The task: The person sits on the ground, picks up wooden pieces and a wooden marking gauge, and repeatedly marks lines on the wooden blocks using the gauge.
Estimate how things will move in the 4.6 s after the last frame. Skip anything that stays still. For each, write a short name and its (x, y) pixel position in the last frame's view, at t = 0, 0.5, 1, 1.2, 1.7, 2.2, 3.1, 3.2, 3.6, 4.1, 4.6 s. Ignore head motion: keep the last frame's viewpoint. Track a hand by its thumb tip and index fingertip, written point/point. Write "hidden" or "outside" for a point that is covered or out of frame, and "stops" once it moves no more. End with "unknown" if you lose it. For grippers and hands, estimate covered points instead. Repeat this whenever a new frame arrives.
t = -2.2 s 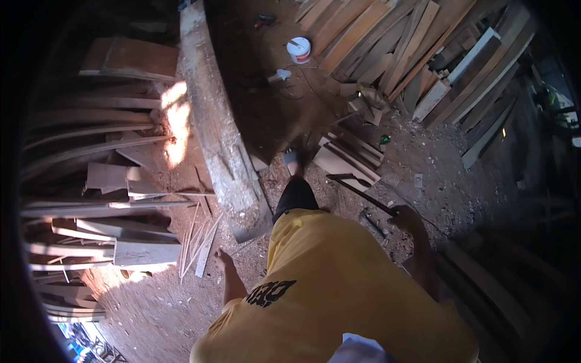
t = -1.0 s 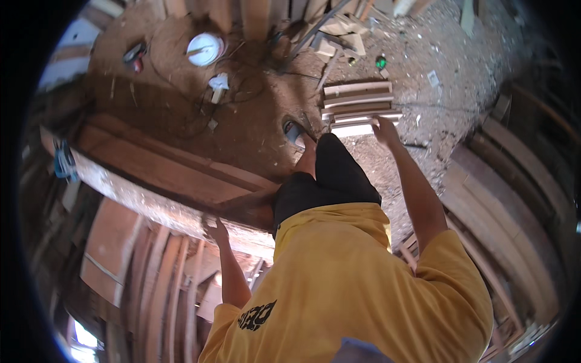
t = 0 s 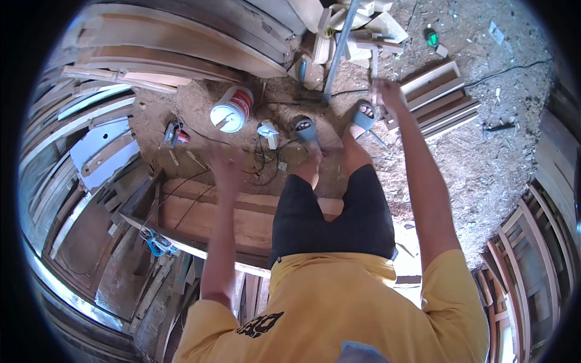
long metal bar clamp: (340, 47) (348, 33) (263, 69) (227, 94) (238, 62) (227, 51) stops
short wooden board with grooved edge: (451, 127) (451, 127) (451, 127) (451, 127) (451, 127) (451, 127) (451, 127) (451, 127) (445, 127) (456, 133) (489, 150)
left hand: (238, 149)/(217, 138) (186, 12)/(150, 24) (177, 12)/(147, 14) (137, 47)/(118, 46) (193, 116)/(188, 111) (278, 134)/(270, 124) (236, 21)/(194, 35) (238, 19)/(197, 31) (234, 21)/(194, 32) (232, 36)/(194, 38) (237, 39)/(200, 34)
right hand: (377, 83)/(375, 78) (361, 11)/(378, 13) (276, 43)/(274, 52) (226, 66)/(229, 69) (240, 41)/(241, 32) (324, 56)/(325, 41) (431, 194)/(441, 188) (428, 188)/(438, 183) (397, 132)/(420, 140) (445, 152)/(446, 159) (490, 200)/(501, 207)

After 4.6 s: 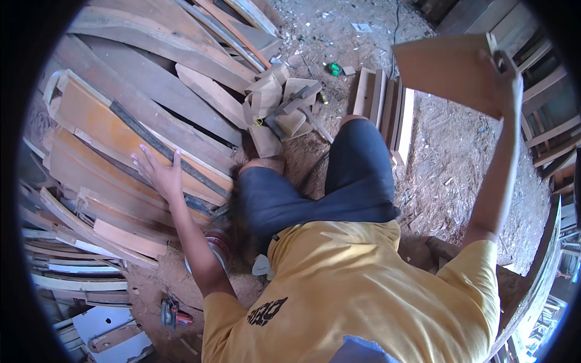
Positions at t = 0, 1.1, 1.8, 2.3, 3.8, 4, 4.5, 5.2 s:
short wooden board with grooved edge: (447, 71) (293, 126) (257, 143) (272, 134) (295, 151) (298, 154) (303, 157) (297, 155)
left hand: (177, 150)/(141, 143) (275, 123)/(243, 101) (247, 157)/(228, 158) (256, 156)/(235, 157) (320, 177)/(284, 174) (318, 181)/(286, 177) (322, 184)/(289, 178) (301, 183)/(287, 175)
right hand: (480, 53)/(491, 54) (312, 51)/(297, 49) (297, 89)/(296, 90) (258, 196)/(251, 143) (293, 88)/(274, 104) (284, 137)/(285, 109) (299, 112)/(290, 108) (295, 111)/(287, 106)

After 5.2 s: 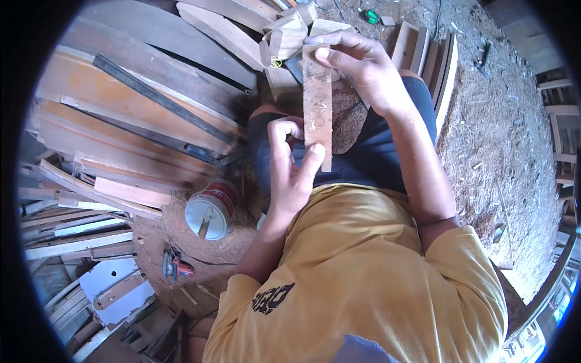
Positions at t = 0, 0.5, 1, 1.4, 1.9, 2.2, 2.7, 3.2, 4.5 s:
short wooden board with grooved edge: (318, 107) (302, 110) (295, 110) (301, 110) (311, 109) (313, 112) (315, 112) (316, 112) (290, 116)
left hand: (320, 146)/(303, 133) (296, 143)/(287, 133) (279, 142)/(280, 133) (287, 141)/(290, 131) (306, 143)/(295, 135) (310, 147)/(299, 136) (314, 149)/(304, 137) (314, 147)/(306, 137) (285, 152)/(267, 120)
right hand: (320, 53)/(308, 45) (300, 58)/(289, 49) (292, 60)/(282, 52) (300, 58)/(289, 49) (313, 58)/(303, 47) (314, 59)/(302, 49) (314, 60)/(302, 53) (315, 59)/(303, 51) (331, 45)/(335, 43)

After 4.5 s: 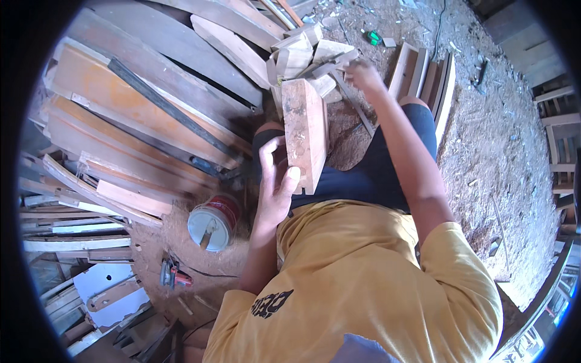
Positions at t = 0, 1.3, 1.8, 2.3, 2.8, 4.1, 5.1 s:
wooden marking gauge: (338, 75) outside (397, 41) (395, 101) (353, 96) (470, 133) (443, 108)
short wooden board with grooved edge: (302, 134) (309, 133) (312, 131) (304, 120) (293, 106) (386, 60) (415, 72)
left hand: (296, 167)/(280, 137) (302, 165)/(288, 135) (304, 163)/(289, 133) (338, 148)/(301, 92) (351, 147)/(317, 102) (398, 89)/(366, 35) (422, 129)/(400, 67)
right hand: (342, 67)/(345, 64) (382, 31)/(393, 20) (382, 63)/(389, 40) (381, 65)/(405, 92) (355, 76)/(371, 68) (460, 142)/(476, 128) (430, 117)/(443, 88)

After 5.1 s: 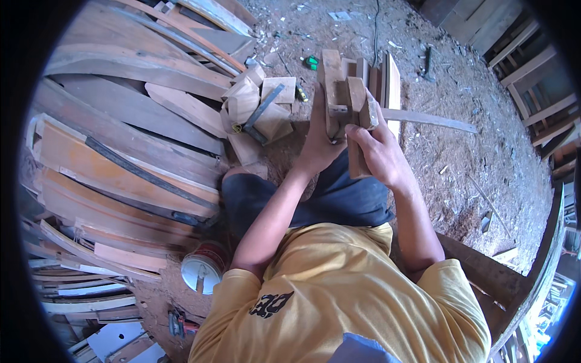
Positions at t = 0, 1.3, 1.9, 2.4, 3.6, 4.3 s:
wooden marking gauge: (365, 114) (366, 136) (380, 122) (369, 136) (371, 136) (369, 150)
short wooden board with grooved edge: (333, 91) (329, 118) (336, 112) (338, 101) (342, 108) hidden
left hand: (355, 140)/(322, 90) (309, 71)/(316, 84) (331, 144)/(323, 105) (352, 145)/(321, 103) (355, 147)/(326, 108) unknown
right hand: (351, 129)/(363, 95) (356, 142)/(365, 110) (370, 121)/(373, 95) (359, 140)/(369, 112) (359, 141)/(373, 108) (356, 157)/(374, 121)

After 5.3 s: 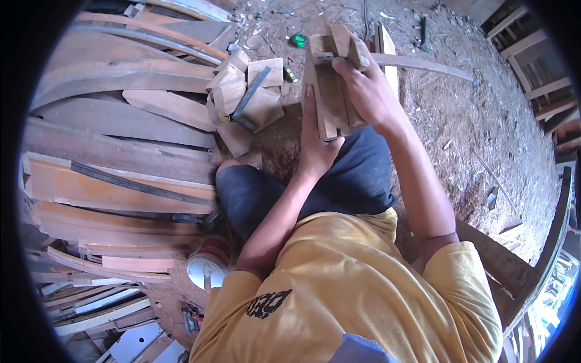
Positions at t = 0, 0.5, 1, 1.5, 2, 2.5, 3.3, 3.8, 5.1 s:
wooden marking gauge: (350, 60) (357, 117) (357, 119) (363, 130) (357, 123) (413, 128) (374, 161) (355, 160) (357, 136)
short wooden board with grooved edge: (326, 91) (318, 85) (321, 89) (319, 88) (319, 89) (284, 75) (311, 150) (312, 139) (322, 136)
left hand: (344, 129)/(310, 90) (345, 127)/(306, 87) (347, 130)/(306, 92) (348, 130)/(303, 92) (345, 128)/(307, 90) (306, 108)/(282, 100) (263, 88)/(294, 96) (262, 75)/(300, 93) (273, 73)/(301, 83)
right hand: (338, 59)/(348, 34) (343, 124)/(355, 82) (346, 129)/(360, 86) (349, 142)/(360, 96) (348, 139)/(360, 88) (403, 135)/(416, 101) (371, 169)/(371, 125) (347, 172)/(350, 125) (350, 146)/(352, 107)

